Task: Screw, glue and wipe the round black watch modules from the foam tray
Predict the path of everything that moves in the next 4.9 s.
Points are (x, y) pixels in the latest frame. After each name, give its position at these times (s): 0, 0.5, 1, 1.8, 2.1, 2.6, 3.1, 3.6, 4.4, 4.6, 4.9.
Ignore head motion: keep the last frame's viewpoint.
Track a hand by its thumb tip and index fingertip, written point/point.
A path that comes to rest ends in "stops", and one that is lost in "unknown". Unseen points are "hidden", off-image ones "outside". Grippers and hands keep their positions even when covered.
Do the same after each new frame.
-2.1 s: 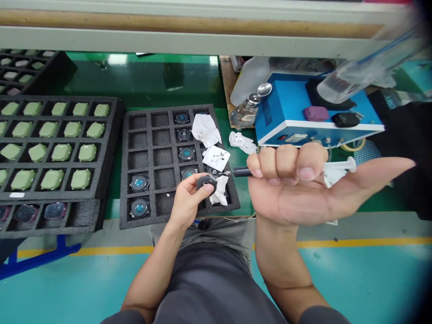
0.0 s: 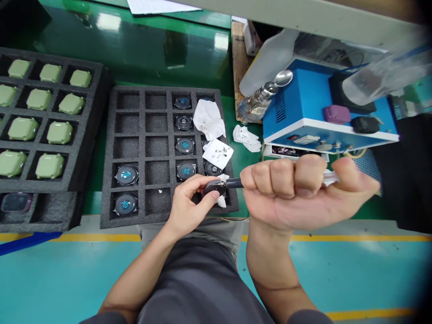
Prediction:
black glue syringe with white plunger: (281, 181) (281, 181) (284, 181) (282, 181) (286, 180) (285, 181) (282, 182) (286, 182) (292, 180) (294, 181) (296, 181)
right hand: (363, 156)/(307, 193) (366, 155)/(307, 191) (366, 157)/(311, 190) (362, 155)/(312, 191) (366, 157)/(317, 192) (367, 160)/(314, 190) (355, 158)/(312, 192) (359, 159)/(318, 193) (377, 157)/(322, 191) (379, 157)/(324, 191) (381, 159)/(325, 192)

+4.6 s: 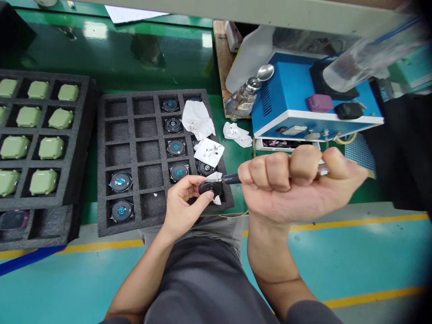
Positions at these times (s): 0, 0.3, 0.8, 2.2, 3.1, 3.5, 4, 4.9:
black glue syringe with white plunger: (275, 175) (277, 175) (281, 175) (290, 181) (287, 176) (284, 175) (286, 180) (301, 178)
right hand: (344, 146)/(304, 182) (346, 147)/(306, 183) (352, 148)/(310, 184) (374, 156)/(322, 189) (386, 152)/(315, 184) (368, 152)/(311, 184) (373, 156)/(316, 189) (413, 151)/(327, 188)

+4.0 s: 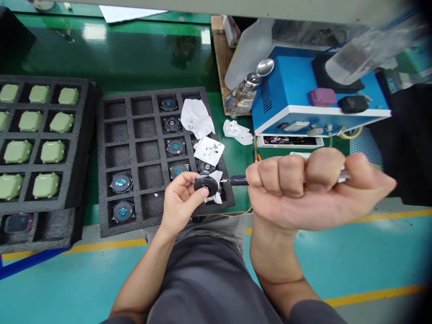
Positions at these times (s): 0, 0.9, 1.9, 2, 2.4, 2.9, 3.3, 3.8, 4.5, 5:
black glue syringe with white plunger: (287, 178) (302, 176) (278, 178) (277, 178) (278, 178) (283, 174) (273, 174) (276, 174) (283, 176) (314, 176)
right hand: (377, 152)/(317, 187) (419, 146)/(329, 186) (352, 155)/(311, 187) (353, 153)/(310, 187) (349, 154)/(310, 185) (363, 148)/(310, 180) (342, 144)/(299, 180) (354, 144)/(304, 181) (363, 149)/(312, 183) outside/(350, 187)

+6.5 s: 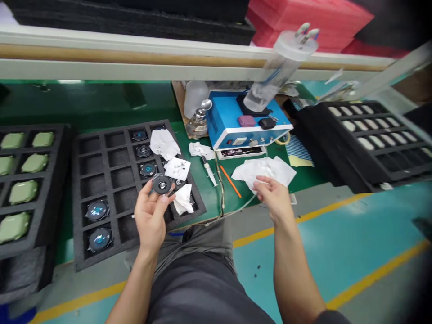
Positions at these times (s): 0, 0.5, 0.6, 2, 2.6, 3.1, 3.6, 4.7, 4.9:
round black watch module: (162, 184) (198, 178) stops
clear flexible tube with nozzle: (259, 191) (273, 189) (271, 181) (243, 164) (243, 165) (242, 164) (247, 164) (251, 163) (251, 162)
left hand: (169, 194)/(156, 181) (203, 190)/(192, 174) (206, 188)/(194, 173) stops
right hand: (258, 180)/(261, 178) (244, 218)/(243, 219) (233, 199)/(233, 198) (220, 171)/(217, 171) stops

